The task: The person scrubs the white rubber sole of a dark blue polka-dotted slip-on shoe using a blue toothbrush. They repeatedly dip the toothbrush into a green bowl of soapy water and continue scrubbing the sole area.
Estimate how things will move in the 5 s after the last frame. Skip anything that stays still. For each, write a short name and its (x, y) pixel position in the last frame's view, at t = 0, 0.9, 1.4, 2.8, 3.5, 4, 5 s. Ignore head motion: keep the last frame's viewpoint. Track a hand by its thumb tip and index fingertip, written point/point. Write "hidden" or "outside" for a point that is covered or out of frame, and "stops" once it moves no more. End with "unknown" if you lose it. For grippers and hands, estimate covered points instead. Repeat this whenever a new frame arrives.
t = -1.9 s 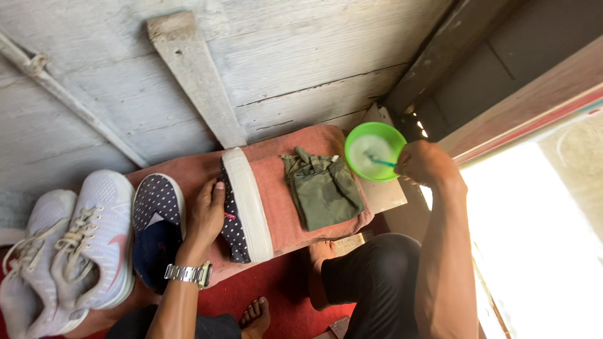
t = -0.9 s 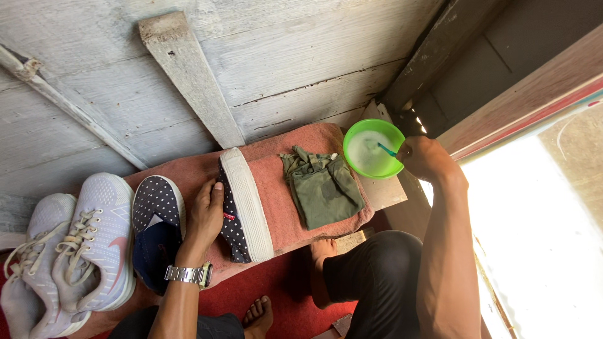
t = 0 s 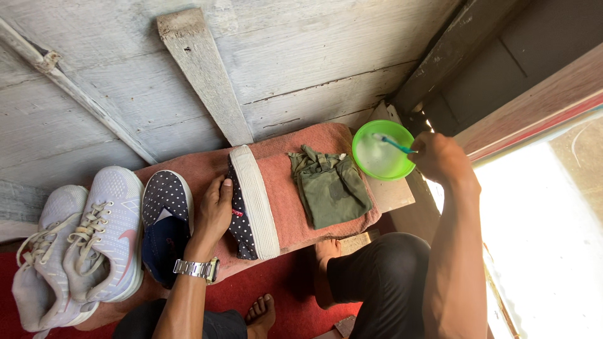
blue toothbrush: (398, 146) (334, 186) (315, 173) (272, 181) (274, 199) (270, 182) (271, 182)
right hand: (412, 160)/(411, 155) (351, 184)/(354, 197) (340, 174)/(338, 187) (289, 168)/(285, 173) (292, 188)/(289, 192) (296, 176)/(296, 183) (292, 178)/(290, 180)

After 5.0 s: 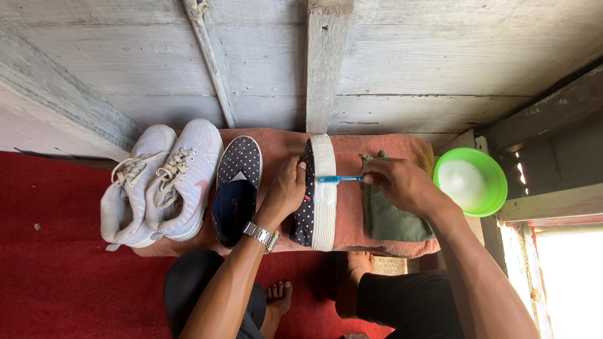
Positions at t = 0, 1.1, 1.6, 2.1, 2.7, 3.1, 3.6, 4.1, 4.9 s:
blue toothbrush: (346, 178) (344, 196) (346, 188) (347, 190) (345, 204) (348, 200) (346, 194) (340, 212) (341, 208)
right hand: (369, 181)/(365, 182) (366, 193)/(363, 196) (375, 182)/(370, 190) (371, 192)/(370, 196) (369, 195)/(367, 208) (372, 196)/(367, 204) (358, 191)/(361, 188) (349, 205)/(350, 198) (349, 207)/(353, 199)

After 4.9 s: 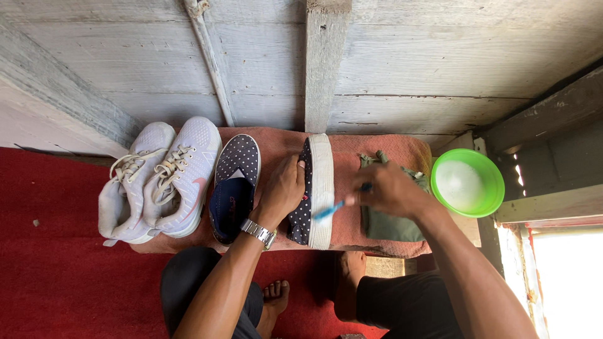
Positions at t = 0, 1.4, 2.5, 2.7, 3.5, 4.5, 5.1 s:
blue toothbrush: (338, 205) (343, 156) (341, 135) (339, 141) (342, 147) (346, 151) (343, 162)
right hand: (346, 204)/(350, 196) (352, 154)/(360, 158) (352, 133)/(355, 140) (351, 136)/(359, 143) (354, 144)/(354, 148) (360, 151)/(360, 152) (356, 154)/(357, 156)

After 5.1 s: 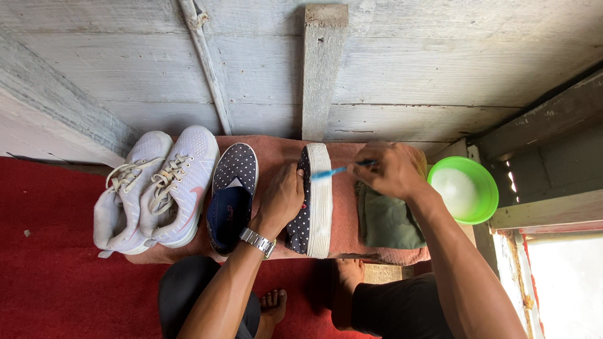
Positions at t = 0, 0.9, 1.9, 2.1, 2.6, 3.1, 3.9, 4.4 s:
blue toothbrush: (340, 170) (338, 188) (337, 196) (343, 188) (333, 209) (343, 199) (347, 207) (343, 219)
right hand: (352, 163)/(354, 165) (353, 178)/(351, 177) (349, 190)/(350, 183) (355, 185)/(355, 179) (348, 202)/(344, 190) (357, 204)/(359, 189) (356, 205)/(355, 188) (350, 216)/(350, 199)

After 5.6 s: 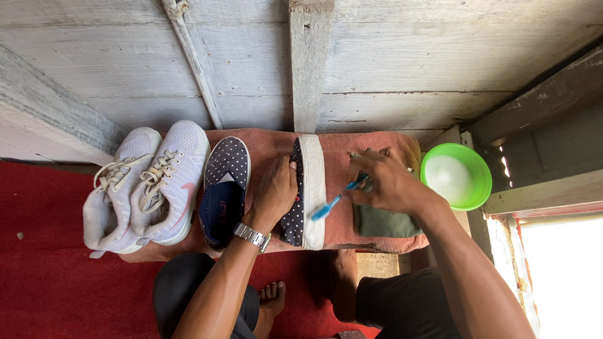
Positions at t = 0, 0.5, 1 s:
blue toothbrush: (335, 200) (332, 202) (335, 182)

